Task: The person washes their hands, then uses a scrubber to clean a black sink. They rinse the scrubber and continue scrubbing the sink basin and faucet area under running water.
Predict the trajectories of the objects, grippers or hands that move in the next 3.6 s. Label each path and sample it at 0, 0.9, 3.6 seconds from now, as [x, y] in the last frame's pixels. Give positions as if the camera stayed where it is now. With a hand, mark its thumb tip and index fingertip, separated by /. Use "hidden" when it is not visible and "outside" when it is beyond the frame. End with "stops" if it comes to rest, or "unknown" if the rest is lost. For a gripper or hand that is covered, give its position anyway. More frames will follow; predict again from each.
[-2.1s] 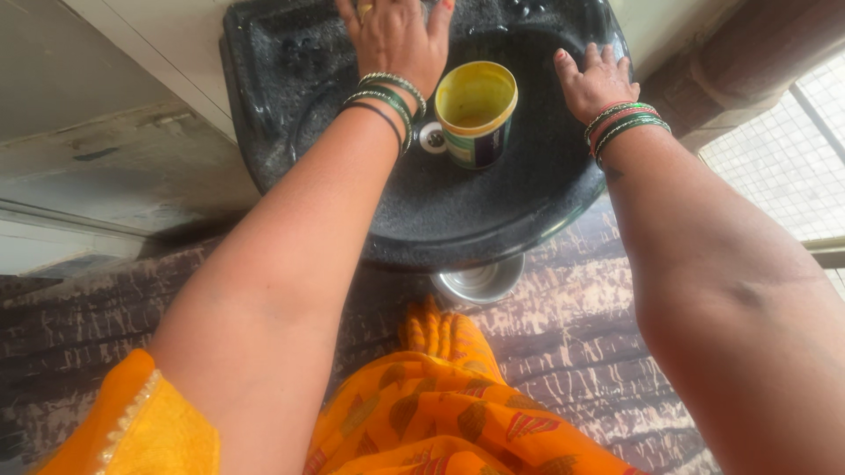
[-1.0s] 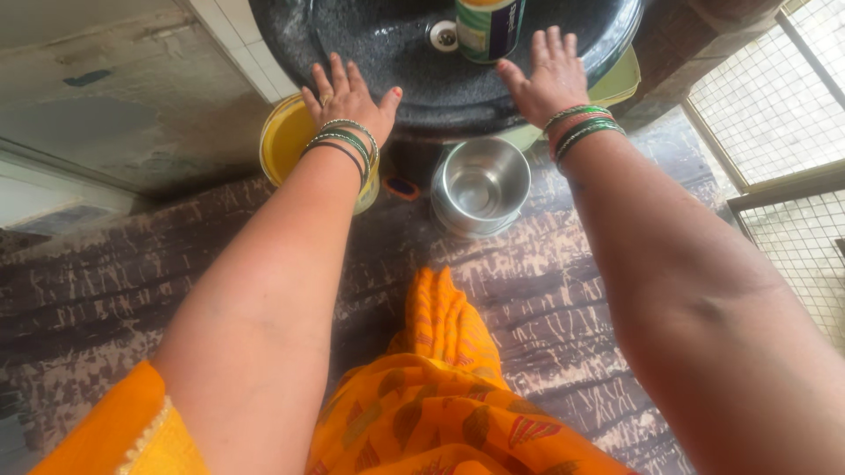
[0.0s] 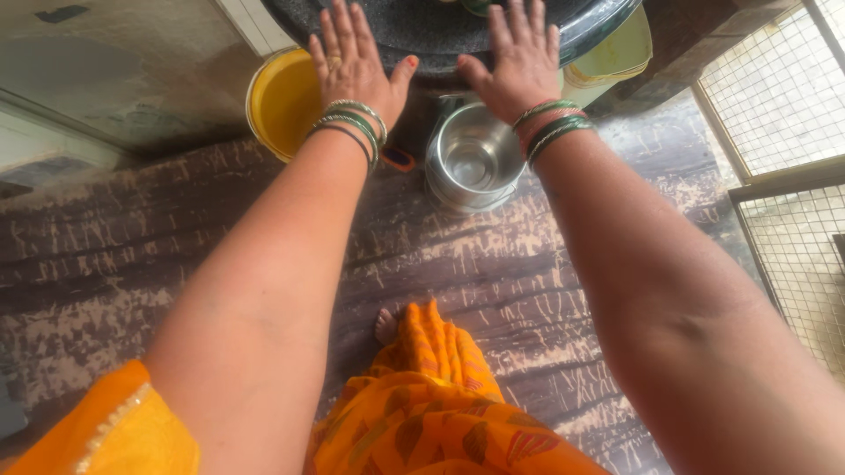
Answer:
left hand: [410, 58]/[348, 5] [418, 75]/[357, 25] [360, 52]/outside
right hand: [463, 61]/[498, 2] [447, 83]/[465, 19] [369, 74]/[401, 3]

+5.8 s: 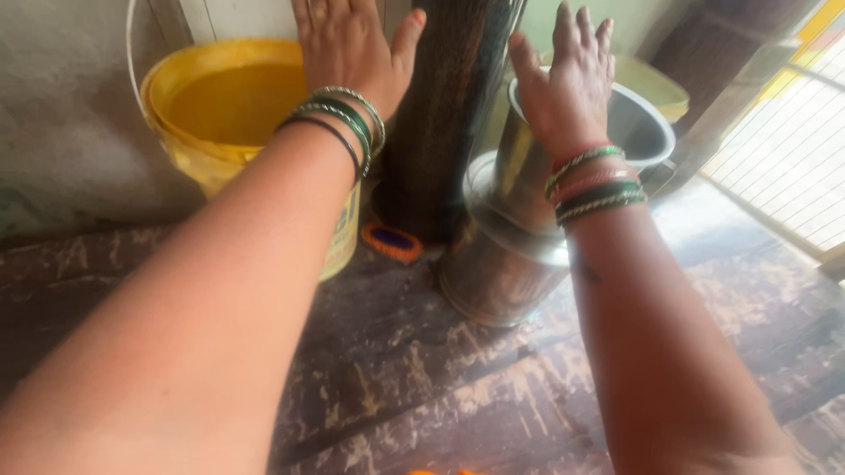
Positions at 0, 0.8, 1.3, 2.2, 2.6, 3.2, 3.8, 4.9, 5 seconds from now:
small steel bucket with wire handle: [610, 139] [588, 155] [567, 159] [565, 165] [560, 150] [496, 146] [423, 185] [375, 298] [367, 307]
left hand: [417, 10]/outside [430, 152]/[383, 107] [477, 192]/[447, 185] [528, 99]/[508, 109] [521, 95]/[502, 91] [431, 82]/[426, 89] [347, 137]/[348, 146] [322, 280]/[303, 287] [317, 291]/[302, 285]
right hand: [515, 39]/outside [504, 157]/[522, 142] [515, 150]/[539, 136] [636, 150]/[630, 154] [639, 140]/[632, 137] [582, 111]/[579, 116] [493, 149]/[494, 157] [429, 275]/[431, 274] [421, 286]/[423, 284]

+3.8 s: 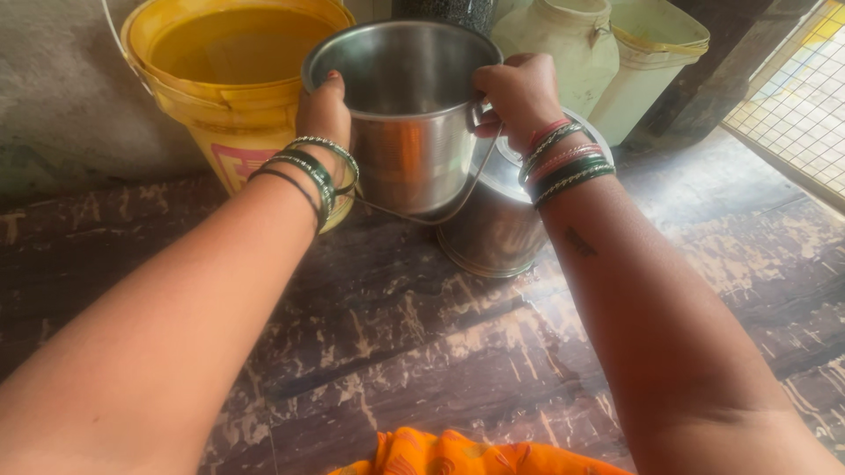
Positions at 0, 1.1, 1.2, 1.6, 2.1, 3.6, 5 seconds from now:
small steel bucket with wire handle: [407, 116] [371, 239] [363, 247] [327, 257] [274, 271] [175, 261] [178, 253]
left hand: [330, 68]/[336, 82] [319, 222]/[303, 230] [314, 232]/[302, 228] [274, 246]/[262, 241] [216, 263]/[206, 258] [121, 285]/[109, 286] [305, 139]/[270, 88]
right hand: [478, 76]/[482, 87] [422, 216]/[426, 216] [415, 227]/[418, 226] [376, 241]/[382, 245] [317, 261]/[328, 262] [264, 241]/[281, 215] [320, 135]/[341, 81]

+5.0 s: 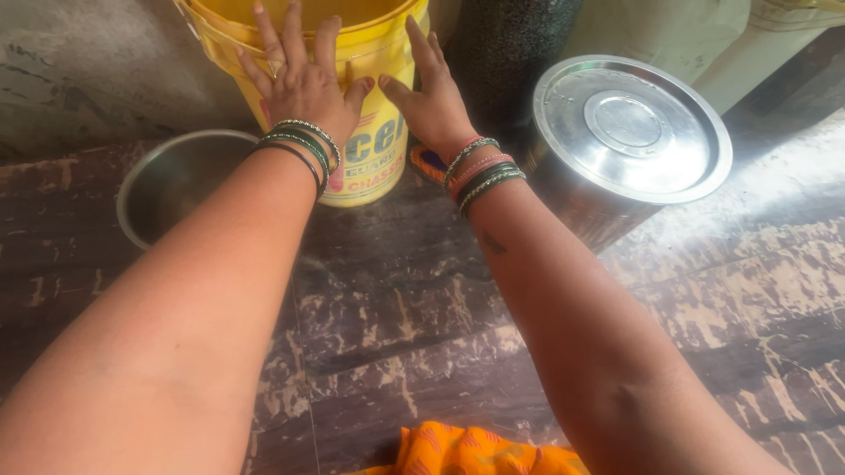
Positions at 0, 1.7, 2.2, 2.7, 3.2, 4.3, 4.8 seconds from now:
large steel canister with lid: [614, 156] [614, 156] [614, 156] [597, 162] [598, 174] [622, 156] [622, 159]
left hand: [364, 85]/[330, 18] [273, 64]/[251, 53] unknown
right hand: [382, 81]/[412, 14] [308, 62]/[327, 39] [371, 41]/[395, 39] [710, 103]/[733, 107] [696, 150]/[700, 153] [741, 125]/[738, 121] [745, 125]/[735, 124]

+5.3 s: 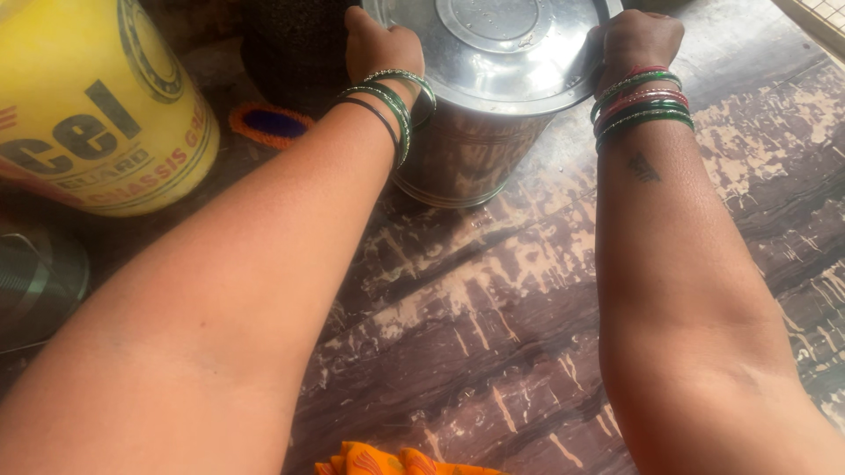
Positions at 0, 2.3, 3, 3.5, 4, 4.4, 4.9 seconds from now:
small steel bucket with wire handle: [34, 280] [34, 280] [34, 280] [34, 280] outside outside [227, 254]
large steel canister with lid: [478, 90] [571, 74] [533, 71] stops
left hand: [388, 30]/[358, 14] outside [378, 1]/outside [101, 158]/[18, 111] [111, 231]/[49, 217] [111, 231]/[60, 214] [203, 199]/[146, 174]

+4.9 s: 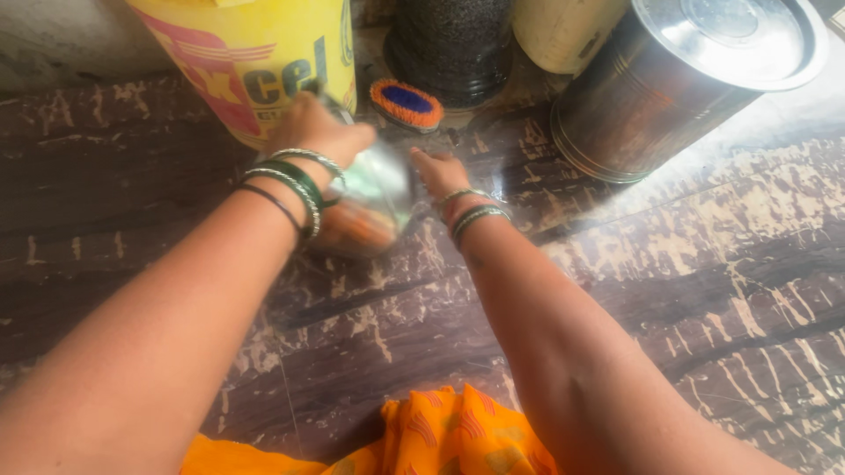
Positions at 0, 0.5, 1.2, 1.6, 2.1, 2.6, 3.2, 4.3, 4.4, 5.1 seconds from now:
small steel bucket with wire handle: [354, 195] [478, 109] [516, 115] [520, 120] [514, 114] [513, 116] [520, 111] stops
left hand: [363, 138]/[315, 111] [430, 72]/[416, 71] [437, 137]/[437, 152] [441, 143]/[437, 155] [440, 143]/[433, 154] [440, 145]/[431, 155] [434, 112]/[419, 110] [490, 101]/[451, 40] [476, 103]/[448, 37] [399, 130]/[386, 78]
right hand: [410, 151]/[418, 164] [556, 129]/[509, 131] [572, 66]/[607, 87] [565, 75]/[597, 87] [550, 75]/[583, 84] [544, 80]/[582, 87] [562, 74]/[597, 75] [504, 107]/[554, 64] [487, 112]/[516, 72] [401, 138]/[412, 92]

